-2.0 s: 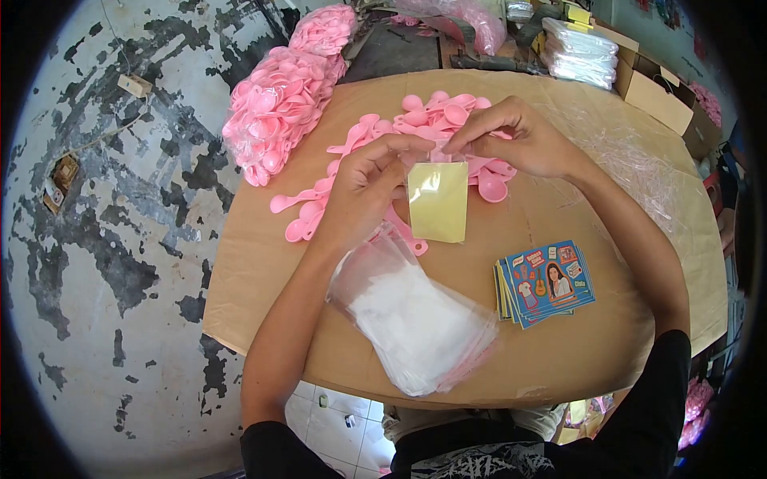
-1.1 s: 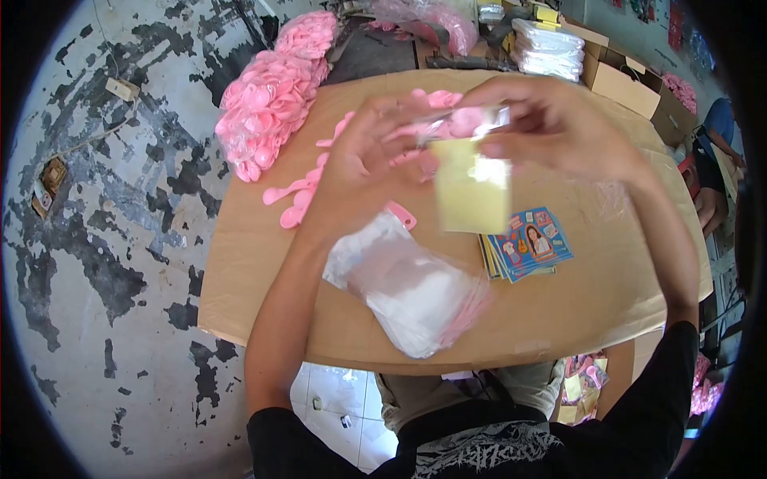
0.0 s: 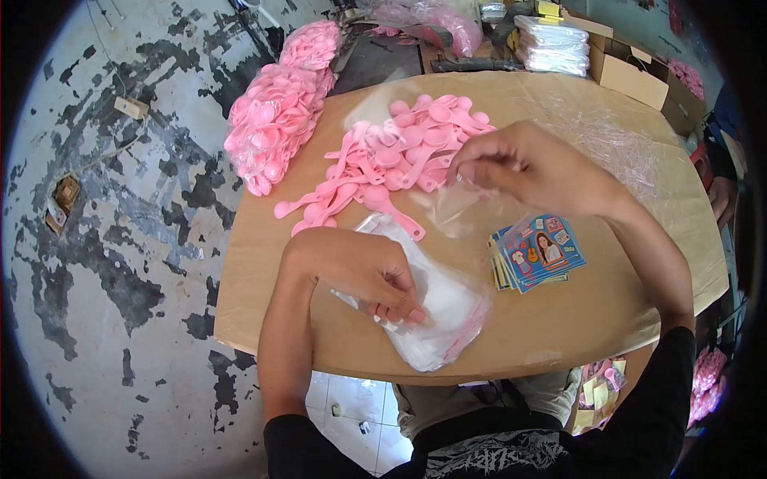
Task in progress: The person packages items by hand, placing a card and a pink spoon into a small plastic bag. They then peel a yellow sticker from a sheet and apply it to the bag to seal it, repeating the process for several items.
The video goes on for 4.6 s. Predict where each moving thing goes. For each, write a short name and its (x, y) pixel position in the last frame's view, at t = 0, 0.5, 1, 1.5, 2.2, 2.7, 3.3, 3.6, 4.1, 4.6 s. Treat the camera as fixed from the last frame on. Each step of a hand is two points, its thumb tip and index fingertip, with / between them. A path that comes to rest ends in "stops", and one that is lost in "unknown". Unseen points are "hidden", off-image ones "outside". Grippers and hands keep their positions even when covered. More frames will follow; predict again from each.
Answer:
clear plastic bag: (419, 156) (452, 192) (393, 164) (379, 153) (450, 162) (435, 181) (345, 132) (350, 136) (350, 134) (367, 138)
blue picture card with yellow back: (542, 248) (543, 250) (508, 167) (465, 159) (455, 167) (422, 185) (313, 138) (321, 139) (319, 139) (333, 144)
pink plastic spoon: (393, 212) (393, 212) (393, 212) (393, 212) (393, 212) (393, 212) (393, 212) (393, 215) (429, 202) (498, 90)
left hand: (410, 319)/(402, 321) (424, 149)/(444, 144) (420, 153)/(423, 141) (408, 142)/(406, 132) (454, 164)/(452, 157) (465, 185)/(449, 127) (337, 125)/(322, 94) (349, 128)/(334, 98) (343, 130)/(330, 101) (358, 132)/(339, 101)
right hand: (472, 178)/(462, 182) (549, 236)/(533, 200) (520, 174)/(510, 177) (490, 169)/(476, 170) (483, 171)/(481, 178) (454, 166)/(456, 175) (418, 226)/(409, 214) (412, 230)/(395, 222) (442, 218)/(439, 200) (491, 107)/(468, 112)

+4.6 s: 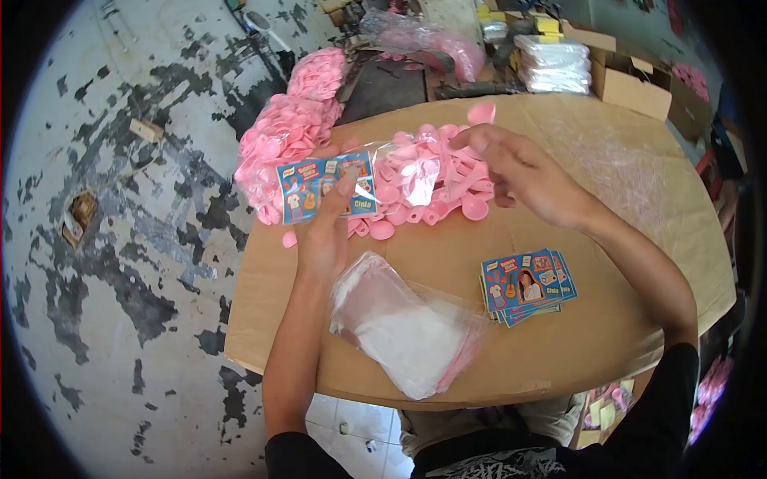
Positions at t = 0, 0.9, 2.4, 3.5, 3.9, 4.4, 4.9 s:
clear plastic bag: (357, 183) (371, 183) (488, 212) (473, 226) (446, 208) (452, 210) (459, 223)
blue picture card with yellow back: (327, 188) (338, 188) (484, 246) (473, 259) (447, 233) (455, 232) (460, 231)
pink plastic spoon: (482, 129) (455, 172) (474, 202) (474, 230) (448, 196) (452, 187) (458, 196)
left hand: (347, 180)/(331, 148) (342, 175)/(338, 152) (480, 208)/(490, 180) (454, 183)/(462, 152) (423, 162)/(439, 156) (423, 161)/(445, 149) (444, 190)/(455, 174)
right hand: (473, 149)/(454, 153) (484, 177)/(473, 178) (495, 155)/(485, 156) (540, 100)/(535, 94) (562, 103)/(551, 89) (464, 182)/(452, 169) (482, 181)/(464, 175)

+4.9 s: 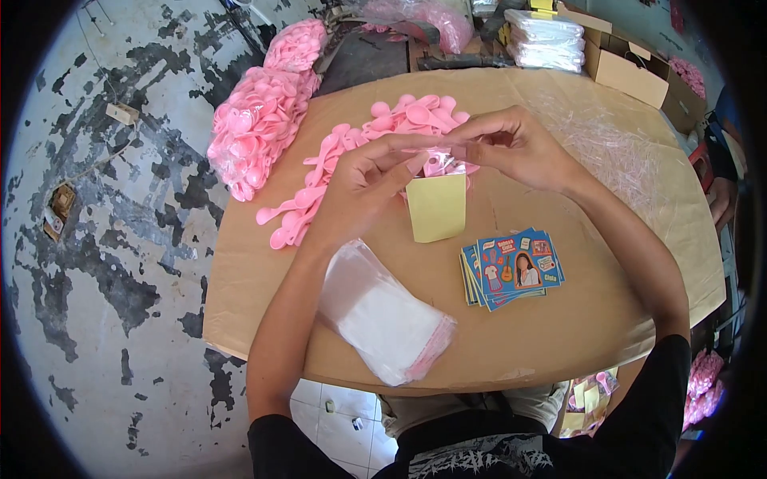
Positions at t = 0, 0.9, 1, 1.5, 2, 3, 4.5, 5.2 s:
clear plastic bag: (437, 198) (503, 194) (503, 194) (503, 193) (672, 249) hidden hidden hidden
blue picture card with yellow back: (437, 207) (505, 186) (505, 186) (506, 185) (678, 258) hidden hidden hidden
pink plastic spoon: (436, 169) (495, 209) (495, 209) (495, 208) (645, 227) hidden hidden hidden
clear plastic bag: hidden hidden hidden hidden hidden (379, 293) (315, 188) (392, 187)
blue picture card with yellow back: (518, 265) (518, 265) (518, 265) (518, 265) (518, 265) hidden (450, 157) (401, 184)
left hand: (420, 162)/(433, 144) (429, 173)/(422, 151) (434, 180)/(428, 152) (431, 186)/(430, 163) (416, 176)/(415, 158) (364, 338)/(366, 333) (373, 161)/(382, 150) (419, 197)/(419, 173)
right hand: (463, 153)/(443, 146) (493, 136)/(478, 141) (505, 159)/(490, 158) (501, 186)/(494, 168) (672, 220)/(673, 198) (413, 271)/(418, 271) (470, 163)/(463, 172) (427, 202)/(413, 200)

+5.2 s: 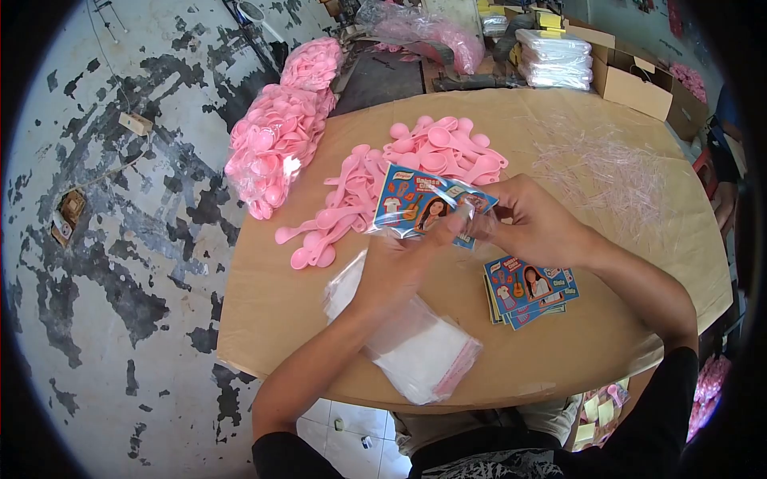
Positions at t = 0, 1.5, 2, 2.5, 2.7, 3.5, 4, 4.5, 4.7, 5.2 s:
clear plastic bag: (425, 211) (387, 202) (366, 201) (379, 209) (400, 215) (396, 220) (362, 201) (353, 191) (359, 191) (410, 208)
blue picture card with yellow back: (434, 207) (391, 204) (353, 198) (385, 209) (394, 214) (379, 222) (337, 203) (326, 193) (330, 193) (384, 214)
pink plastic spoon: hidden (455, 186) (468, 174) (460, 196) (470, 198) (462, 202) (512, 143) (522, 150) (493, 155) (445, 197)
left hand: (452, 220)/(450, 196) (380, 172)/(381, 149) (368, 184)/(368, 147) (394, 198)/(395, 154) (406, 205)/(413, 166) (439, 240)/(419, 181) (388, 196)/(355, 153) (348, 176)/(332, 152) (355, 177)/(338, 151) (418, 207)/(402, 164)
right hand: (461, 225)/(445, 224) (446, 215)/(442, 199) (461, 203)/(454, 204) (447, 232)/(448, 234) (444, 228)/(445, 232) (443, 236)/(432, 213) (481, 157)/(468, 182) (508, 129)/(513, 147) (503, 133)/(495, 165) (498, 165)/(486, 169)

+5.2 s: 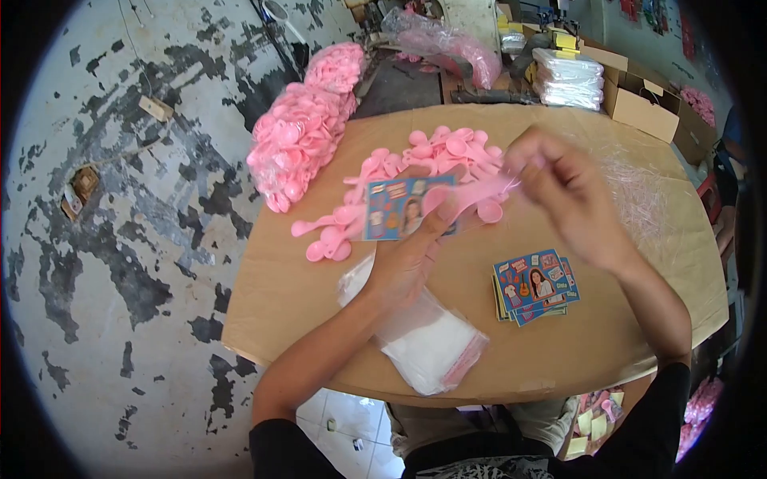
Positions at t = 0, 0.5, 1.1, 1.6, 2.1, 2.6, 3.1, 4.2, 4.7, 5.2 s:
clear plastic bag: (434, 204) (516, 236) (493, 250) (491, 271) (483, 241) (454, 218) (475, 226) (470, 232) hidden hidden
blue picture card with yellow back: (410, 207) (449, 238) (495, 277) (486, 301) (473, 271) (454, 235) (475, 235) (469, 240) hidden hidden
pink plastic spoon: (467, 194) (521, 241) (483, 239) (487, 251) (477, 222) (455, 195) (470, 193) (462, 200) hidden hidden
left hand: (441, 204)/(427, 165) (519, 278)/(509, 205) (459, 220)/(475, 204) (476, 219)/(485, 186) (463, 196)/(476, 164) (434, 181)/(446, 179) (451, 181)/(465, 169) (460, 234)/(446, 213) (386, 166)/(390, 162) (390, 338)/(406, 328)
right hand: (514, 169)/(503, 173) (518, 186)/(506, 200) (498, 203)/(484, 181) (508, 205)/(507, 175) (542, 160)/(548, 158) (587, 111)/(576, 97) (482, 199)/(471, 187) (513, 187)/(496, 175) (631, 308)/(611, 286) (440, 307)/(452, 301)

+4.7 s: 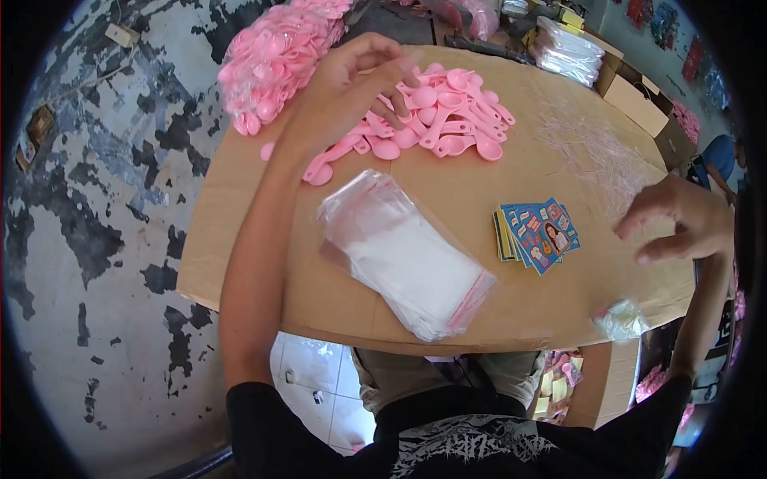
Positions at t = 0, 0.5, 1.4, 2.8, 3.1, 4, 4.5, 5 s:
clear plastic bag: hidden (414, 254) (453, 120) (441, 97) (471, 116) (435, 76) (392, 84) (376, 83)
blue picture card with yellow back: (542, 235) (542, 235) (538, 227) (499, 121) (487, 130) (423, 70) (366, 79) (355, 82)
pink plastic spoon: hidden hidden hidden hidden hidden hidden (481, 121) (497, 85)
left hand: (409, 69)/(410, 70) (392, 272)/(405, 262) (463, 111)/(459, 98) (460, 98)/(454, 81) (493, 141)/(483, 118) (413, 36)/(419, 7) (411, 74)/(394, 48) (394, 76)/(373, 53)
right hand: (641, 260)/(623, 236) (450, 238)/(457, 234) (553, 221)/(544, 198) (519, 145)/(510, 145) (515, 147)/(501, 140) (449, 76)/(440, 88) (488, 125)/(491, 123) (513, 87)/(503, 92)

